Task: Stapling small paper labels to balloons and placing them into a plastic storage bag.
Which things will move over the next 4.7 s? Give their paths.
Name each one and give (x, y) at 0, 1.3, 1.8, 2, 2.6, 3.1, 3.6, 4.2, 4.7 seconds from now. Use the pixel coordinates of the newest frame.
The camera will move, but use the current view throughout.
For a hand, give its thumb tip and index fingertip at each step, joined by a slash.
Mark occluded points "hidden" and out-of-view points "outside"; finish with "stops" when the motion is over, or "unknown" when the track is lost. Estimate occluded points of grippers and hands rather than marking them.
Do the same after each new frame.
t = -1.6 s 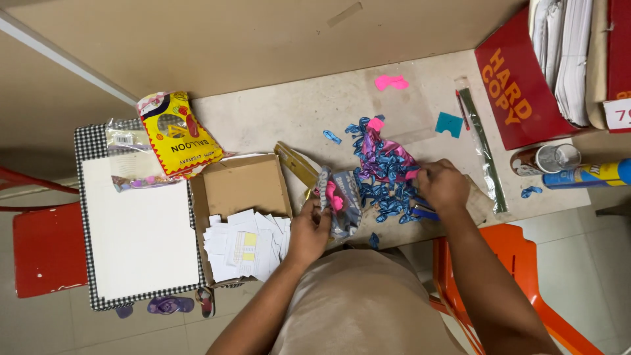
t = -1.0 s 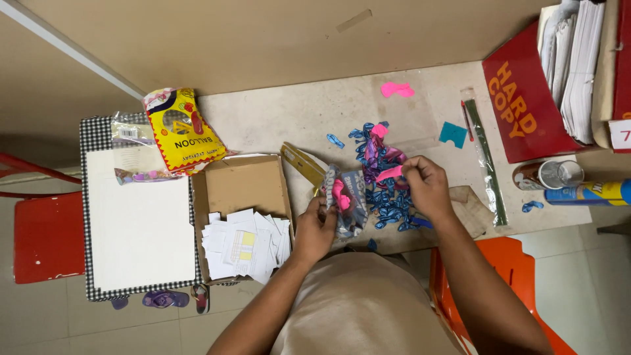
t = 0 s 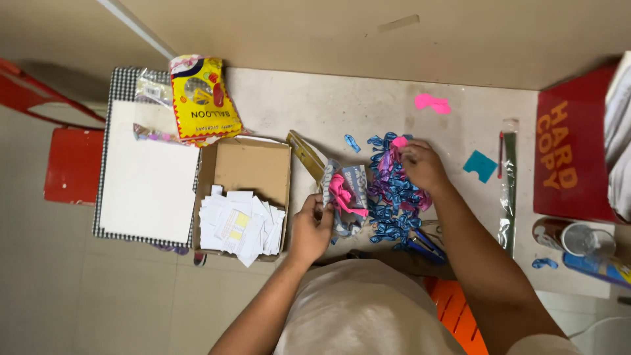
gold-trimmed packet of pink balloons: (343, 195) (294, 199) stops
clear plastic zip bag: (430, 120) (427, 130) (363, 189) (366, 204) (391, 200) (376, 192) (392, 207) (375, 210) (386, 215)
pink balloon: (424, 101) (418, 107) (343, 149) (348, 172) (385, 179) (372, 174) (380, 207) (351, 228) (350, 195)
pink balloon: (440, 106) (436, 111) (365, 149) (369, 176) (399, 190) (388, 180) (389, 196) (354, 210) (360, 193)
left hand: (330, 206)/(329, 202) (264, 213)/(264, 211) (334, 240)/(329, 230) (370, 259)/(371, 243) (369, 237)/(369, 217) (355, 236)/(362, 227) (397, 231)/(396, 231) (422, 248)/(419, 243) (350, 208)/(345, 203)
right hand: (403, 157)/(403, 151) (446, 148)/(455, 148) (405, 188)/(406, 179) (404, 214)/(405, 201) (403, 237)/(403, 231) (386, 242)/(384, 237) (397, 226)/(390, 216) (406, 207)/(408, 196) (404, 216)/(403, 205)

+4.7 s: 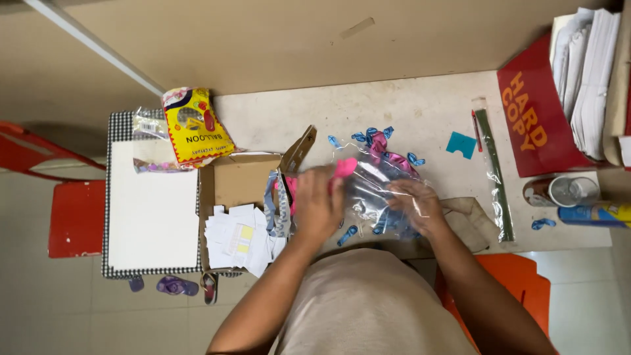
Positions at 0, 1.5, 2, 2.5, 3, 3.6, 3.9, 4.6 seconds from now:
gold-trimmed packet of pink balloons: (285, 194) (285, 194) (285, 194) (285, 194) (300, 196) (305, 198) (298, 200) (301, 204)
clear plastic zip bag: (380, 187) (354, 194) stops
pink balloon: (341, 170) (417, 166) (326, 206) (258, 197) hidden hidden hidden hidden
pink balloon: (349, 165) (425, 168) (346, 216) (320, 198) (297, 193) hidden hidden hidden
left hand: (344, 184)/(338, 181) (324, 215)/(303, 211) (334, 217)/(321, 202) (256, 198)/(255, 198) (277, 197)/(272, 191) (280, 201)/(281, 211) (269, 198)/(275, 205) (273, 198)/(278, 207)
right hand: (399, 192)/(395, 183) (413, 168)/(413, 165) (333, 199)/(328, 199) (313, 192)/(308, 195) (297, 193)/(292, 188) (302, 220)/(306, 215) (327, 184)/(316, 180) (319, 203)/(322, 191)

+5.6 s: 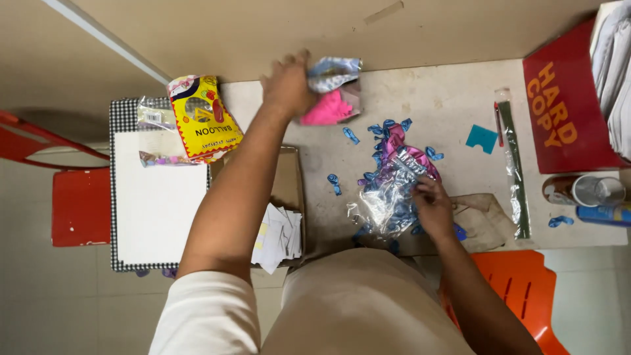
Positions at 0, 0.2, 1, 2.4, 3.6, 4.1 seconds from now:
gold-trimmed packet of pink balloons: (331, 95) (341, 82) (323, 100) stops
clear plastic zip bag: (389, 197) (408, 187) (394, 194) (365, 233) (397, 226) (344, 266)
left hand: (317, 94)/(307, 52) (329, 95)/(317, 66) (389, 190)/(387, 204) (368, 224)/(370, 237) (380, 239)/(371, 243) (360, 265)/(365, 231)
right hand: (415, 194)/(420, 180) (435, 180)/(448, 166) (398, 199)/(391, 202) (373, 244)/(367, 236) (392, 206)/(403, 205) (366, 225)/(367, 218)

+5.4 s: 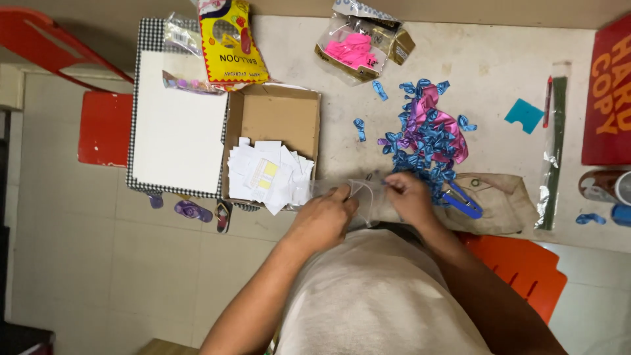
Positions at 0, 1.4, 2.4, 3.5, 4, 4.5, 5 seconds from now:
clear plastic zip bag: (347, 197) (346, 190) (365, 184) (394, 175) (376, 182) (378, 198) (383, 189)
blue stapler: (461, 201) (461, 201) hidden (449, 176) (462, 190) stops
metallic blue balloon: hidden hidden hidden hidden (426, 198) (394, 195) hidden
left hand: (342, 221)/(350, 210) (353, 212)/(363, 195) (375, 201)/(377, 194) (390, 191)/(383, 191) (371, 198)/(363, 196) (368, 213)/(369, 206) (377, 205)/(377, 199)
right hand: (386, 188)/(387, 181) (392, 178)/(388, 174) (411, 170)/(408, 162) (445, 179)/(448, 169) (423, 200)/(425, 192) (404, 208)/(402, 191) (427, 193)/(429, 186)

